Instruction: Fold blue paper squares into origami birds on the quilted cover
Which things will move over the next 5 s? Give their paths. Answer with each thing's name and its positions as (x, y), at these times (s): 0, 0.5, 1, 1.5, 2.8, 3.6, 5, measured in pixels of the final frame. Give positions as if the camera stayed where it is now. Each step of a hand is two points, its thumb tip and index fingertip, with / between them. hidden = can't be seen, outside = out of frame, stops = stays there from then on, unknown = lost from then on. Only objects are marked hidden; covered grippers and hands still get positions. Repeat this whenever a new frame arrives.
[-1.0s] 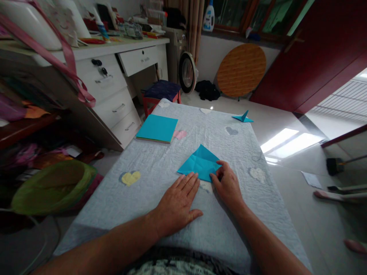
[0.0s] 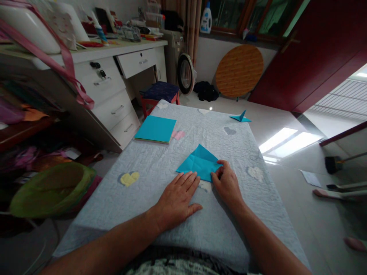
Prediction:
left hand: (203, 207)/(201, 180) (203, 206)/(202, 180) (203, 203)/(202, 180) (182, 175)/(182, 171) (179, 171)/(178, 172) (177, 169)/(177, 170) (187, 193)/(181, 175)
right hand: (215, 174)/(216, 164) (214, 174)/(215, 164) (207, 179)/(202, 181) (199, 180)/(199, 185) (189, 171)/(190, 173) stops

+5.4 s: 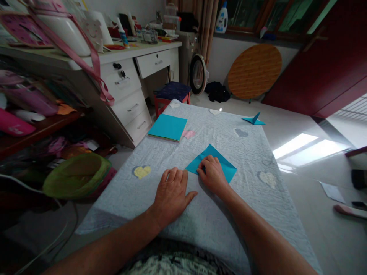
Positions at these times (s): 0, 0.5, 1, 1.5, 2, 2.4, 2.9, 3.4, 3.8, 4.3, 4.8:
left hand: (196, 191)/(187, 175) (203, 195)/(200, 176) (204, 198)/(203, 175) (198, 194)/(197, 176) (196, 193)/(197, 177) (193, 185)/(194, 175) (203, 174)/(206, 176) (210, 186)/(209, 186) (197, 172)/(198, 175) (210, 188)/(206, 190) (204, 183)/(209, 185)
right hand: (199, 169)/(199, 171) (200, 169)/(200, 171) (216, 172)/(212, 161) (200, 190)/(198, 177) (223, 204)/(222, 188) (229, 185)/(231, 177) (223, 179)/(221, 180) (226, 179)/(220, 178) (228, 185)/(221, 165) (220, 180)/(215, 179) (222, 179)/(215, 177)

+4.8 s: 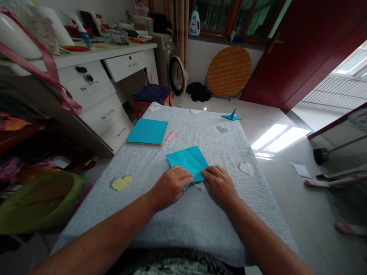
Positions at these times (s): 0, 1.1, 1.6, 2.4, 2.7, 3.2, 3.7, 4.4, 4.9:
left hand: (189, 183)/(194, 184) (188, 181)/(185, 184) (189, 176)/(188, 172) (183, 177)/(181, 177) (182, 175)/(180, 175) (181, 174)/(179, 175) (181, 174)/(179, 174) (189, 181)/(195, 180) (200, 201)/(202, 179)
right hand: (206, 176)/(200, 175) (209, 176)/(206, 177) (210, 175)/(208, 177) stops

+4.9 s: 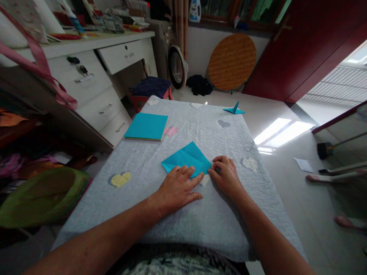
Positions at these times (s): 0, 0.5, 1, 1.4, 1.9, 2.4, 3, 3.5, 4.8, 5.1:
right hand: (210, 170)/(211, 172) (217, 168)/(218, 171) (216, 173)/(214, 169) (215, 171)/(213, 171) (215, 170)/(213, 172) (214, 167)/(213, 171) (214, 167)/(213, 171) (220, 170)/(216, 168) (213, 168)/(215, 168) (220, 162)/(221, 164)

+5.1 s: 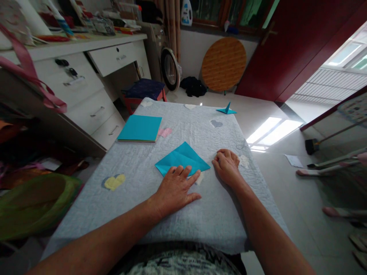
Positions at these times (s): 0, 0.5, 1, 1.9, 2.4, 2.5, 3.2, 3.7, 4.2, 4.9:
creased blue origami paper: (182, 161) (181, 161) (181, 161) (182, 162) (181, 162) (181, 162) (181, 166) (188, 165) (182, 160) (182, 162)
left hand: (200, 195)/(200, 172) (187, 176)/(190, 174) (187, 184)/(189, 182) (174, 204)/(173, 186) (170, 200)/(171, 188) (169, 200)/(171, 187) (166, 188)/(173, 168) (167, 174)/(176, 173) (180, 177)/(180, 179) (181, 177)/(179, 180)
right hand: (214, 161)/(215, 163) (203, 171)/(199, 173) (193, 180)/(188, 175) (186, 190)/(184, 178) (198, 182)/(195, 177) (201, 178)/(199, 176) (198, 172)/(195, 176) (210, 167)/(205, 169) (204, 172)/(195, 171) (203, 172)/(201, 174)

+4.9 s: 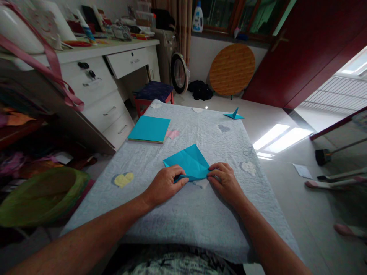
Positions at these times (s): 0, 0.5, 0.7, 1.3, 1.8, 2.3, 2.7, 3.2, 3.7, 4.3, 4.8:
left hand: (188, 179)/(186, 182) (185, 174)/(182, 175) (183, 171)/(180, 175) (180, 169)/(176, 172) (180, 168)/(176, 172) (179, 169)/(183, 164) (191, 185)/(195, 176) (198, 200)/(200, 175) stops
right hand: (209, 176)/(207, 178) (210, 175)/(209, 178) (209, 174)/(209, 177) (210, 174)/(211, 177) (209, 174)/(210, 177) (210, 174)/(210, 177) (209, 173)/(210, 177) (211, 172)/(213, 176) (228, 171)/(224, 167) (215, 175)/(213, 175) (214, 172)/(213, 176)

